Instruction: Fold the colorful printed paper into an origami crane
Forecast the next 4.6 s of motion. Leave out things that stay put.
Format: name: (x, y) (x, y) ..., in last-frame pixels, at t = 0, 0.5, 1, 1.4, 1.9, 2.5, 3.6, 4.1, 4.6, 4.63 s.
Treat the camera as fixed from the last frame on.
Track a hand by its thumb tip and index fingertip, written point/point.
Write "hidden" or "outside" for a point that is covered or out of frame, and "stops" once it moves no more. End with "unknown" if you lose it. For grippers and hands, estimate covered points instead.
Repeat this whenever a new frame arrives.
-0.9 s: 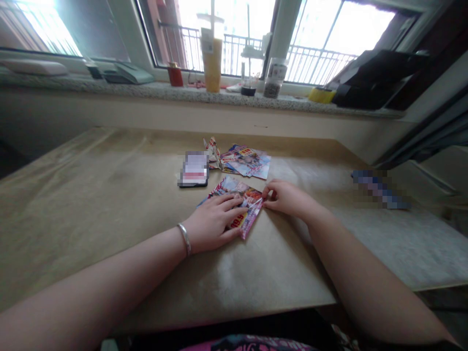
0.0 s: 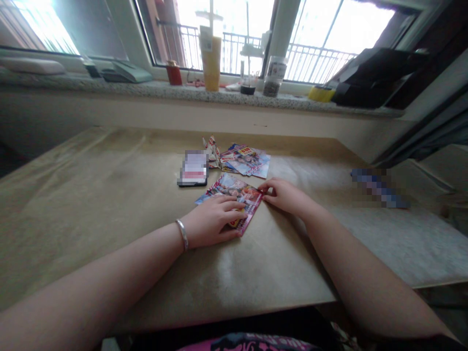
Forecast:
colorful printed folded paper: (237, 197) (236, 197) (231, 193) (232, 193) (232, 191) stops
left hand: (242, 234)/(247, 219) (232, 222)/(236, 223) (216, 211)/(214, 214) (232, 217)/(235, 212) (229, 204)/(229, 209) (222, 201)/(224, 198) (226, 209)/(227, 204) stops
right hand: (264, 197)/(258, 194) (261, 198)/(256, 200) (257, 200)/(252, 202) (263, 200)/(261, 204) (252, 206)/(248, 204) (251, 203)/(246, 202) (246, 202)/(239, 201) stops

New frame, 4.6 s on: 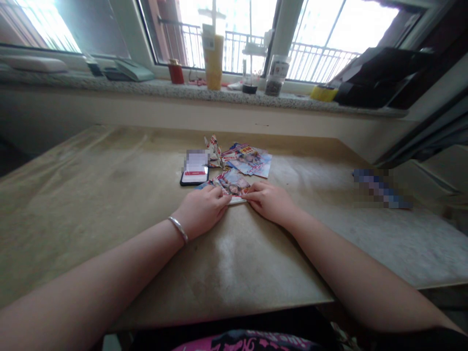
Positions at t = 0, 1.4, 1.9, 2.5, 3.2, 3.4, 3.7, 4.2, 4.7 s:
left hand: (227, 206)/(228, 201) (229, 217)/(237, 205) (229, 217)/(236, 205) (229, 221)/(237, 209) (230, 221)/(239, 209) (230, 220)/(239, 209) (229, 220)/(238, 209) (230, 219)/(239, 208) (225, 216)/(237, 208)
right hand: (247, 200)/(240, 199) (248, 202)/(243, 204) (245, 206)/(238, 207) (250, 205)/(249, 207) (262, 201)/(259, 205) (268, 199)/(265, 204) (273, 199)/(270, 204) (252, 205)/(245, 205) (249, 206)/(243, 208)

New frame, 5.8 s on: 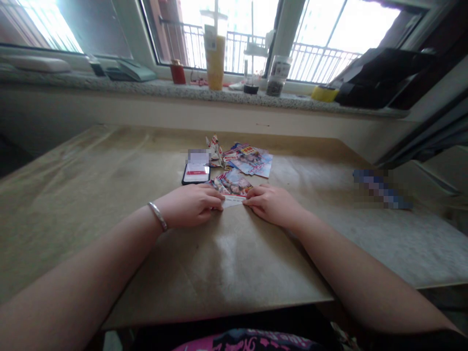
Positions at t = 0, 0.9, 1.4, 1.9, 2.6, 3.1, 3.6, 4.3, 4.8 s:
colorful printed folded paper: (233, 188) (231, 189) (233, 189) (242, 200) (240, 202) (245, 191) (248, 191) (252, 193) (253, 193)
left hand: (209, 210)/(222, 213) (201, 209)/(212, 217) (214, 208)/(220, 205) (218, 204)/(233, 205) (217, 201)/(227, 198) (223, 211)/(233, 205) (221, 215)/(232, 200) (223, 217)/(237, 199) (229, 223)/(236, 200)
right hand: (250, 206)/(244, 207) (265, 203)/(260, 207) (273, 198)/(268, 201) (261, 192)/(253, 180) (264, 197)/(254, 197) (259, 204)/(261, 207) (256, 201)/(260, 207) (260, 195)/(262, 197) (260, 194)/(263, 196)

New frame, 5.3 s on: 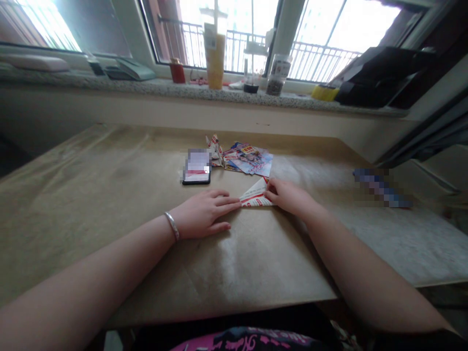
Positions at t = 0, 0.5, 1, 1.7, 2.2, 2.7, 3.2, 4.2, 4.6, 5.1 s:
colorful printed folded paper: (258, 194) (257, 192) (256, 193) (256, 194) (255, 194) (255, 194) (255, 194) (252, 193) (253, 192) (250, 189)
left hand: (231, 225)/(243, 205) (230, 227)/(243, 205) (231, 223)/(241, 208) (231, 222)/(240, 208) (232, 221)/(242, 209) (228, 215)/(235, 211) (220, 212)/(228, 212) (228, 212)/(240, 203) (229, 213)/(239, 205) (231, 212)/(236, 205)
right hand: (266, 194)/(268, 194) (246, 200)/(250, 201) (248, 200)/(252, 202) (248, 199)/(251, 201) (248, 200)/(251, 200) (248, 200)/(252, 202) (248, 200)/(251, 202) (244, 204)/(241, 205) (250, 205)/(249, 208) (246, 202)/(243, 205)

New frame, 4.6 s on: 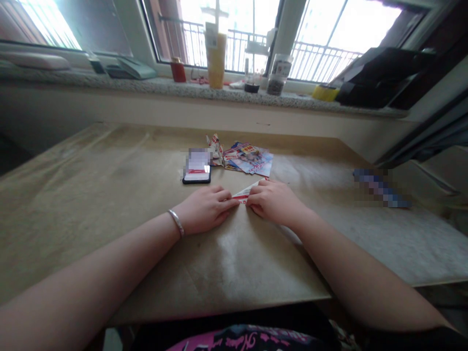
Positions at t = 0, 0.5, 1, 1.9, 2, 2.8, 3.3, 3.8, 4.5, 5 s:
colorful printed folded paper: (253, 191) (250, 188) (250, 189) (252, 189) (253, 189) (255, 190) (253, 189) (247, 190) (240, 194) (237, 195)
left hand: (230, 212)/(240, 204) (231, 211)/(236, 205) (226, 208)/(235, 205) (222, 207)/(227, 206) (220, 207)/(223, 207) (216, 208)/(219, 208) (219, 207)/(229, 203) (224, 209)/(227, 210) (225, 211)/(235, 204) (229, 219)/(242, 215)
right hand: (251, 204)/(249, 208) (246, 201)/(243, 204) (256, 202)/(254, 206) (270, 201)/(267, 206) (272, 201)/(269, 207) (285, 199)/(282, 204) (268, 196)/(272, 195) (262, 196)/(256, 186) (258, 195)/(246, 181) (257, 190)/(245, 178)

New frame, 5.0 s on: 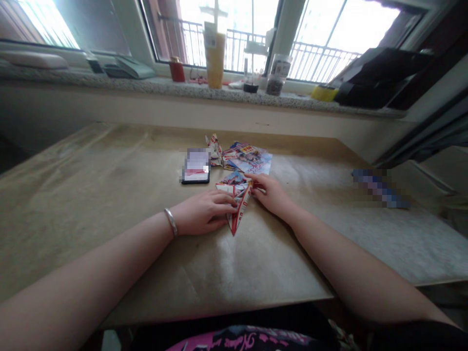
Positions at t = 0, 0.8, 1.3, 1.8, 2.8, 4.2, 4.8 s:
left hand: (228, 219)/(241, 215) (231, 220)/(241, 212) (231, 217)/(233, 207) (231, 217)/(245, 209) (229, 219)/(243, 215) (235, 230)/(248, 212) (236, 230)/(245, 208)
right hand: (256, 190)/(244, 179) (257, 208)/(251, 204) (254, 204)/(251, 204) (252, 201)/(248, 201) (253, 191)/(251, 193) (248, 188)/(255, 188) (250, 190)/(255, 190)

